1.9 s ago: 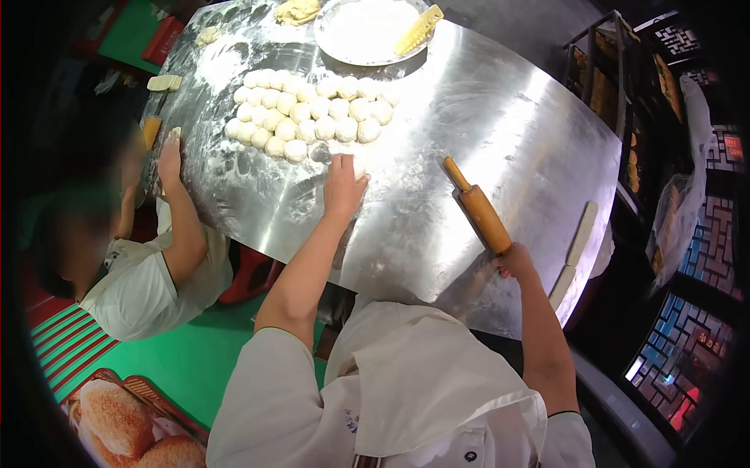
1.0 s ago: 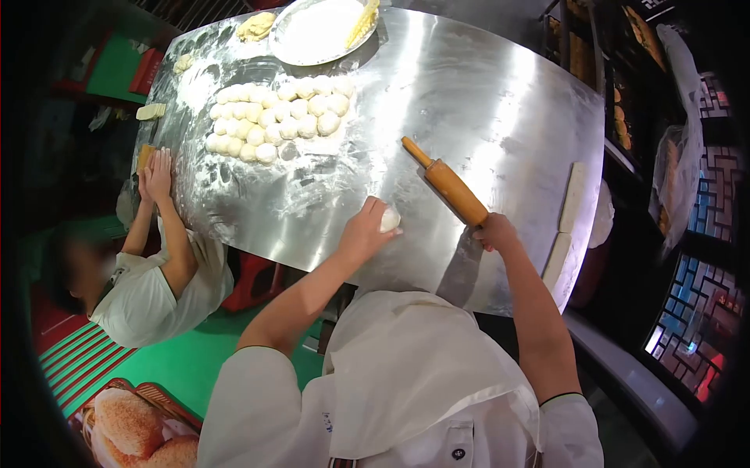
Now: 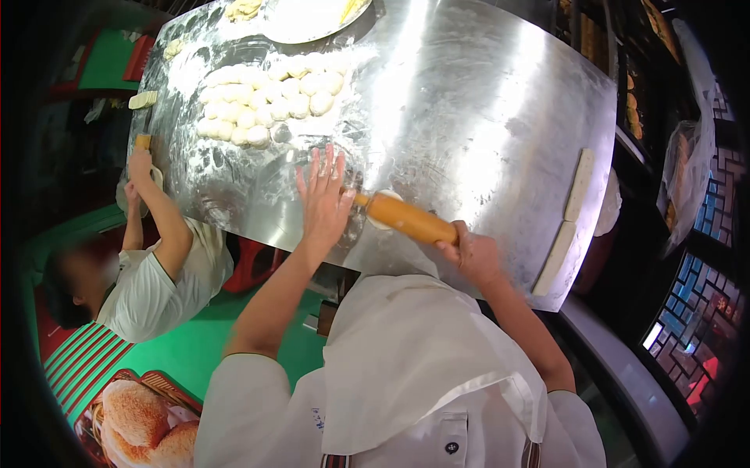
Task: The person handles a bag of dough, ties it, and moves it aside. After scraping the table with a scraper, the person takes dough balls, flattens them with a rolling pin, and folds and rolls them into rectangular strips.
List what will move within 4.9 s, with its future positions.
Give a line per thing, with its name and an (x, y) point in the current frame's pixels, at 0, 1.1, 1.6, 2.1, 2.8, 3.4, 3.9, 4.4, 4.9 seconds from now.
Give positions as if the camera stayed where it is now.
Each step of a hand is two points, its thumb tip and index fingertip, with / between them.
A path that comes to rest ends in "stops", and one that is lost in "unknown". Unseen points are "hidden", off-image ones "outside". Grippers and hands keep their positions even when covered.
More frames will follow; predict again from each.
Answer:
wooden rolling pin: (411, 220) (407, 223) (486, 198) (485, 197) (484, 197) (429, 205) (425, 250) (454, 232) (459, 212)
piece of white dough: (387, 209) (394, 201) (342, 165) (282, 169) (388, 155) (423, 208) (424, 210) (349, 114) (407, 214)
left hand: (358, 190)/(347, 155) (391, 196)/(389, 180) (338, 170)/(333, 167) (277, 180)/(270, 176) (392, 186)/(391, 175) (392, 171)/(380, 183) (410, 205)/(404, 201) (346, 137)/(339, 135) (397, 243)/(402, 234)
right hand: (437, 242)/(454, 228) (452, 216)/(456, 226) (513, 223)/(506, 235) (513, 221)/(505, 233) (515, 222)/(506, 235) (475, 201)/(479, 212) (468, 242)/(470, 251) (491, 248)/(489, 261) (498, 235)/(494, 246)

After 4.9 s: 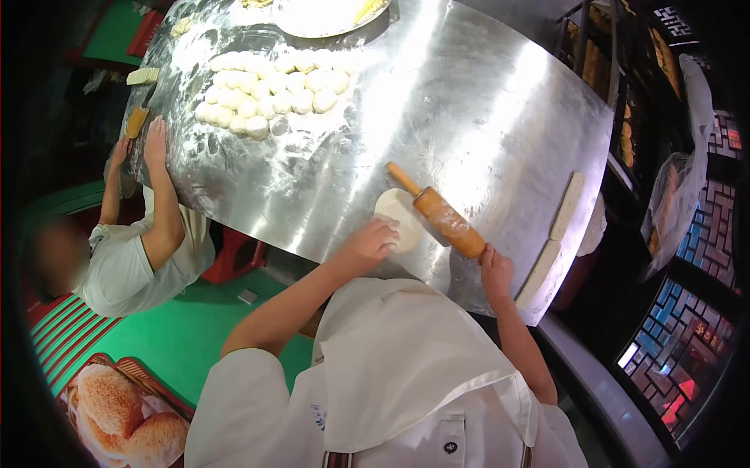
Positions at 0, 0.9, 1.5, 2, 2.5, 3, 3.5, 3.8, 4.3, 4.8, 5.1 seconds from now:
wooden rolling pin: (449, 222) (405, 242) (451, 219) (451, 215) (450, 209) (408, 168) (414, 210) (424, 219) (473, 206) stops
piece of white dough: (400, 220) (403, 205) (271, 145) (292, 184) (395, 211) (401, 190) (402, 191) (401, 183) (340, 136) (395, 203) (398, 207)
left hand: (387, 248)/(393, 239) (381, 198)/(378, 193) (272, 154)/(265, 151) (317, 211)/(311, 204) (391, 243)/(392, 234) (366, 135)/(354, 152) (388, 165)/(381, 157) (380, 162)/(374, 155) (348, 167)/(340, 156) (408, 211)/(398, 177) (417, 223)/(410, 180)
right hand: (485, 248)/(480, 258) (447, 229)/(451, 239) (483, 235)/(479, 247) (485, 232)/(479, 245) (485, 231)/(481, 243) (458, 142)/(463, 158) (455, 209)/(456, 215) (465, 226)/(466, 230) (496, 234)/(487, 239) (494, 234)/(484, 244) (486, 245)/(493, 234)

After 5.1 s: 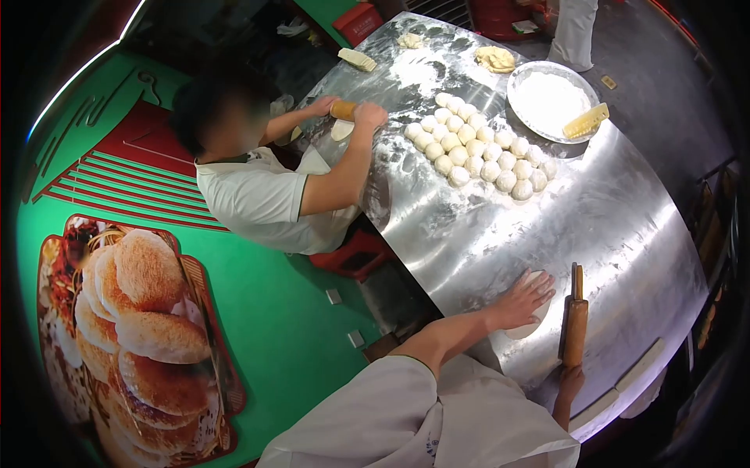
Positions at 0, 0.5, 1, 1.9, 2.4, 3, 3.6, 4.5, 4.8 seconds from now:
wooden rolling pin: (575, 332) (533, 329) (561, 263) (560, 252) (510, 342) (566, 254) (517, 346) (522, 351) (571, 328)
left hand: (539, 325)/(554, 289) (509, 285)/(513, 278) (542, 217)/(529, 226) (541, 213)/(526, 221) (485, 320)/(483, 319) (549, 214)/(539, 219) (495, 317)/(485, 320) (500, 323)/(492, 324) (547, 254)/(546, 250)
right hand: (568, 369)/(578, 364) (559, 349)/(555, 358) (606, 258)/(601, 274) (604, 246)/(601, 261) (546, 349)/(543, 357) (609, 247)/(606, 263) (553, 351)/(550, 360) (553, 357)/(553, 364) (578, 357)/(567, 369)

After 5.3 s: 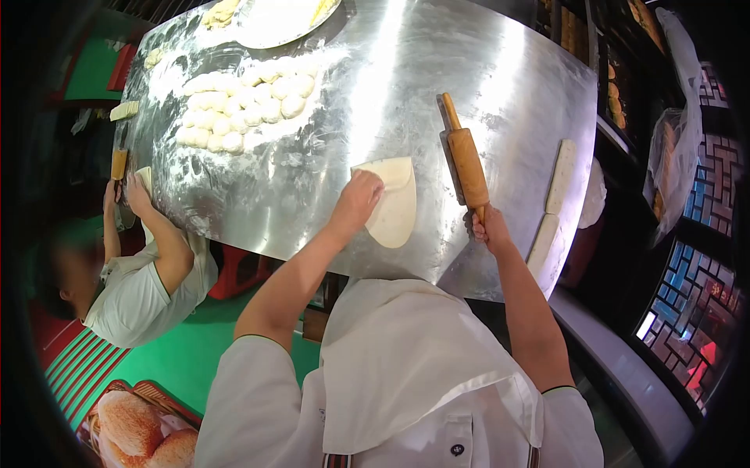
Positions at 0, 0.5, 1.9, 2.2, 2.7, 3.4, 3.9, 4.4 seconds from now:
wooden rolling pin: (468, 167) (467, 167) (468, 166) (467, 167) (466, 168) (467, 167) (441, 168) (371, 236)
piece of white dough: (389, 200) (386, 208) (393, 193) (397, 200) (395, 212) (367, 213) (361, 217) (333, 199)
left hand: (380, 191)/(378, 187) (382, 245)/(384, 239) (390, 201)/(394, 180) (389, 198)/(393, 188) (396, 201)/(394, 183) (372, 213)/(357, 215) (365, 203)/(356, 175) (326, 224)/(321, 234)
right hand: (484, 199)/(477, 221) (485, 198)/(477, 220) (484, 198)/(476, 219) (484, 199)/(476, 221) (484, 200)/(476, 221) (484, 200)/(476, 221) (469, 199)/(472, 211) (411, 207)/(425, 221)

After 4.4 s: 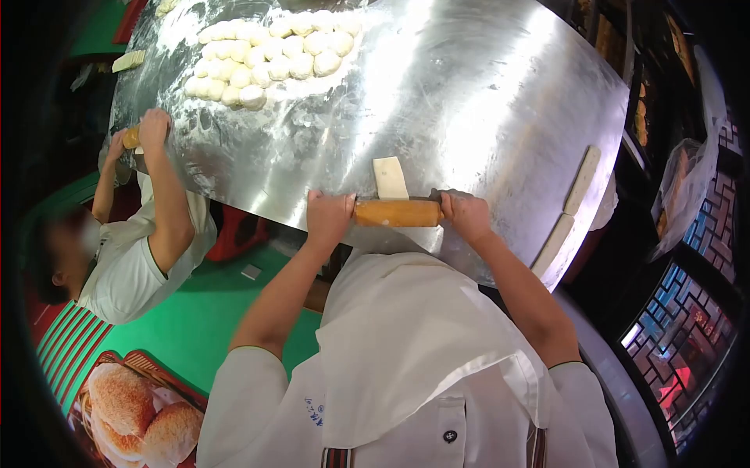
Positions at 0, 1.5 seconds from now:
wooden rolling pin: (397, 213) (400, 190)
left hand: (350, 195)/(343, 206) (351, 175)/(348, 184)
right hand: (442, 189)/(452, 204) (448, 165)/(453, 174)

